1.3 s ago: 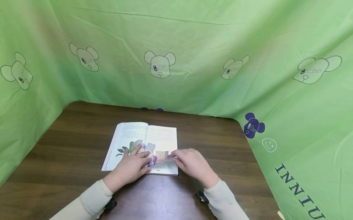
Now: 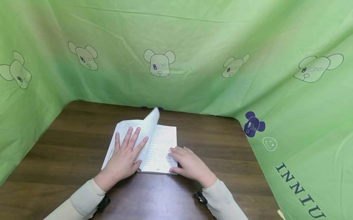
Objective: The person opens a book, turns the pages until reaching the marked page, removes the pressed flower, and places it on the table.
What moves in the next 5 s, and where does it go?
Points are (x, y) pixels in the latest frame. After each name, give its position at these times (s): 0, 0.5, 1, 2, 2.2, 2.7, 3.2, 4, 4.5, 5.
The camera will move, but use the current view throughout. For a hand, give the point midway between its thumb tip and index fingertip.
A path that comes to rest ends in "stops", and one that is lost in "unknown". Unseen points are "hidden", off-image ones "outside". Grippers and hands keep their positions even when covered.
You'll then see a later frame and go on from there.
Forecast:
left hand: (153, 149) (150, 154) (152, 156) (155, 161) (157, 163) (159, 165) (154, 147) (150, 152) (149, 155) (154, 159)
right hand: (179, 162) (177, 166) (178, 167) (181, 166) (182, 165) (181, 157) (182, 156) (179, 167) (180, 167) (183, 168)

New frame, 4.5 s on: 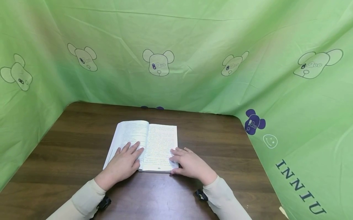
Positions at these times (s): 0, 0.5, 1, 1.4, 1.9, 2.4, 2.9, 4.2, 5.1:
left hand: (150, 154) (155, 158) (161, 165) (161, 165) (155, 146) (154, 149) (151, 150) (148, 155) (149, 155)
right hand: (180, 166) (184, 167) (184, 163) (183, 159) (183, 151) (181, 161) (181, 159) (170, 158) (170, 157)

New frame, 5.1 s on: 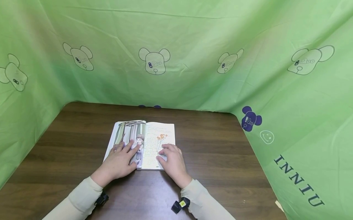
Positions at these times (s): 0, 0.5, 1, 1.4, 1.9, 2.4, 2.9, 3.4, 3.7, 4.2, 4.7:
pressed orange flower: (161, 141) (159, 140) (153, 140) (152, 138) (155, 134) (167, 127) (180, 124) (189, 126) (192, 128) (194, 131) (194, 133)
right hand: (168, 155) (169, 155) (170, 155) (171, 153) (176, 149) (186, 143) (198, 140) (206, 141) (210, 143) (211, 145) (212, 146)

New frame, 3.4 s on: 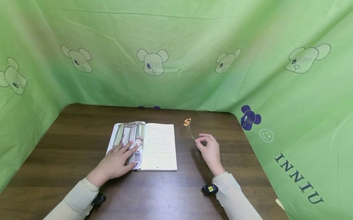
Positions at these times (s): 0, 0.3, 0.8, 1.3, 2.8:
pressed orange flower: (189, 126) (191, 128) (193, 131) stops
right hand: (206, 141) (209, 142) (211, 145) stops

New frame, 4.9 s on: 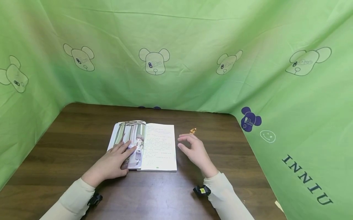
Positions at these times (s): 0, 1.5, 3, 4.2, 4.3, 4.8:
illustrated paperback book: (143, 146) hidden (148, 143) (155, 144) stops
right hand: (188, 142) (176, 146) (174, 144) (176, 131) (177, 129) (179, 126)

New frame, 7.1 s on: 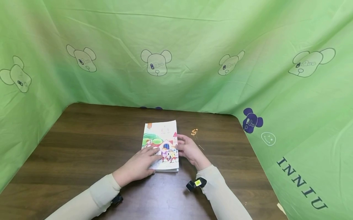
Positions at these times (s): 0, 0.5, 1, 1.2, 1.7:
left hand: (168, 164) (168, 165) (168, 165) (168, 162) (164, 157)

